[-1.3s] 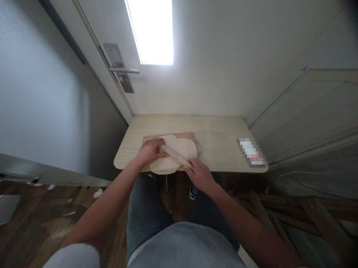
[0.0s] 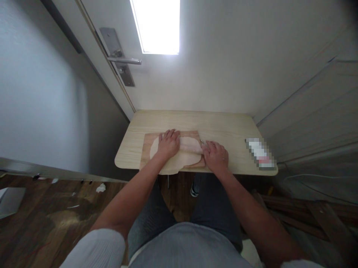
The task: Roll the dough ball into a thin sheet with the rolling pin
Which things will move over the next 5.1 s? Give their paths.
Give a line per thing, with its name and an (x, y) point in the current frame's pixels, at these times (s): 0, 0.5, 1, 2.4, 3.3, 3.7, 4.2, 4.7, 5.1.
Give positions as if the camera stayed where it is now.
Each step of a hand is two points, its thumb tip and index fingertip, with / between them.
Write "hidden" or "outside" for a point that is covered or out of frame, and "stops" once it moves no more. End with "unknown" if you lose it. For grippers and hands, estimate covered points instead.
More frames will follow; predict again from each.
wooden rolling pin: (191, 147) (191, 146) (192, 144) (191, 139) (193, 136) (193, 137) (194, 143) (193, 145) (193, 142)
left hand: (178, 139)/(179, 133) (178, 136)/(180, 131) (179, 133)/(180, 132) (182, 121)/(179, 128) (184, 116)/(181, 122) (185, 121)/(182, 125) (185, 133)/(184, 129) (185, 139)/(183, 134) (184, 133)/(184, 129)
right hand: (204, 147)/(206, 143) (204, 144)/(206, 140) (204, 141)/(206, 139) (205, 131)/(206, 130) (205, 124)/(208, 126) (205, 126)/(206, 129) (206, 137)/(207, 135) (206, 142)/(207, 139) (205, 136)/(205, 134)

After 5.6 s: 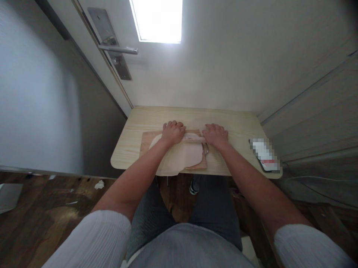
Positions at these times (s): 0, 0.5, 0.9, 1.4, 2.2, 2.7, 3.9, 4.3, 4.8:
wooden rolling pin: (194, 139) (193, 136) (193, 134) (193, 133) (195, 138) (195, 143) (197, 155) (198, 157) (199, 161)
left hand: (184, 127)/(182, 128) (183, 120)/(181, 122) (183, 114)/(181, 118) (184, 112)/(181, 115) (186, 126)/(184, 124) (188, 137)/(186, 130) (189, 163)/(187, 149) (190, 173)/(189, 155) (189, 181)/(187, 162)
right hand: (205, 131)/(206, 126) (204, 126)/(207, 122) (204, 122)/(207, 119) (205, 119)/(208, 117) (205, 127)/(207, 127) (206, 136)/(208, 135) (208, 162)/(215, 148) (209, 169)/(217, 153) (211, 175)/(218, 159)

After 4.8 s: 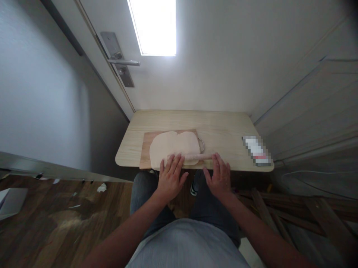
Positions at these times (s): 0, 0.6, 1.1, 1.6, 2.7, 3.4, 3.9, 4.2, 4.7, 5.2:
wooden rolling pin: (196, 156) (186, 158) (184, 147) (188, 144) (191, 149) (189, 148) (190, 142) (190, 140) (189, 141) (185, 137)
flat sheet of dough: (174, 150) (174, 147) (173, 142) stops
wooden cutting board with metal handle: (171, 149) (171, 146) (171, 142) stops
left hand: (186, 174)/(185, 158) (174, 165)/(170, 149) (171, 157)/(166, 141) (174, 131)/(171, 129) (182, 140)/(182, 135) (181, 141)/(180, 135) (182, 130)/(181, 126) (182, 129)/(180, 124) (166, 132)/(163, 126) (163, 136)/(159, 128)
right hand: (207, 169)/(213, 154) (201, 165)/(200, 160) (203, 155)/(201, 151) (203, 148)/(201, 144) (199, 151)/(203, 145) (198, 150)/(203, 144) (198, 137)/(202, 134) (197, 136)/(201, 133) (198, 146)/(199, 142) (196, 144)/(196, 140)

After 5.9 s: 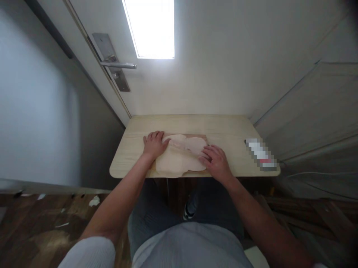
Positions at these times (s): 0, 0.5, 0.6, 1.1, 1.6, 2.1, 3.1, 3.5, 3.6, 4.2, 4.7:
wooden rolling pin: (189, 149) (193, 153) (194, 153) (184, 149) (187, 146) (185, 141) (187, 151) (186, 145) (185, 143) (185, 139) (186, 144)
left hand: (168, 139)/(164, 133) (170, 156)/(168, 146) (171, 159)/(170, 150) (161, 149)/(165, 144) (176, 140)/(175, 134) (173, 128)/(173, 127) (181, 148)/(178, 139) (179, 137)/(178, 131) (179, 134)/(178, 129) (176, 127)/(174, 128) (178, 136)/(177, 132)
right hand: (200, 157)/(201, 152) (206, 160)/(205, 155) (207, 160)/(206, 155) (200, 155)/(199, 150) (197, 146)/(197, 137) (194, 133)/(196, 127) (194, 151)/(196, 140) (190, 139)/(193, 131) (190, 136)/(191, 129) (186, 129)/(190, 124) (191, 139)/(194, 131)

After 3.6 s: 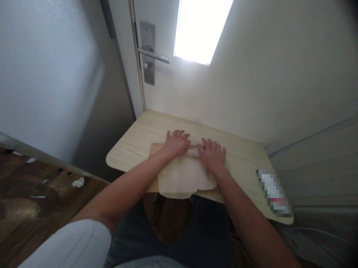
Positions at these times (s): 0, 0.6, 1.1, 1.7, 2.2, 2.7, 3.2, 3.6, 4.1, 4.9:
wooden rolling pin: (193, 152) (193, 148) (193, 153) (195, 174) (194, 157) (192, 148) (194, 159) (195, 172) (194, 155) (192, 148)
left hand: (189, 141)/(189, 135) (188, 132)/(186, 133) (188, 143)/(188, 138) (187, 179)/(185, 161) (191, 151)/(187, 141) (190, 136)/(187, 131) (191, 153)/(189, 143) (190, 183)/(187, 163) (191, 150)/(188, 140) (190, 137)/(188, 132)
right hand: (200, 146)/(203, 139) (198, 137)/(203, 134) (201, 149)/(206, 143) (201, 189)/(208, 171) (201, 155)/(205, 146) (197, 141)/(200, 134) (198, 158)/(204, 148) (199, 188)/(207, 170) (200, 154)/(203, 145) (198, 140)/(200, 134)

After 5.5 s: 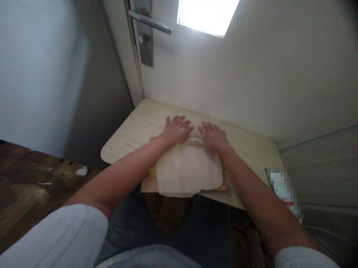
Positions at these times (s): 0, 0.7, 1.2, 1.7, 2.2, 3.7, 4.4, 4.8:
wooden rolling pin: (195, 141) (196, 156) (194, 140) (197, 152) (198, 160) (204, 149) (205, 159) (196, 158)
flat sheet of dough: (187, 168) (187, 168) (187, 168) (187, 168) (187, 168) (186, 168) (184, 172) (184, 175)
left hand: (192, 128)/(191, 122) (195, 164)/(193, 145) (193, 130)/(192, 124) (195, 156)/(193, 141) (193, 174)/(192, 153) (173, 172)/(176, 154) (183, 161)/(178, 142) (169, 146)/(169, 132)
right hand: (201, 130)/(203, 123) (203, 161)/(210, 146) (199, 128)/(202, 123) (201, 155)/(209, 143) (203, 172)/(210, 155) (214, 163)/(215, 154) (213, 176)/(215, 166) (210, 172)/(210, 162)

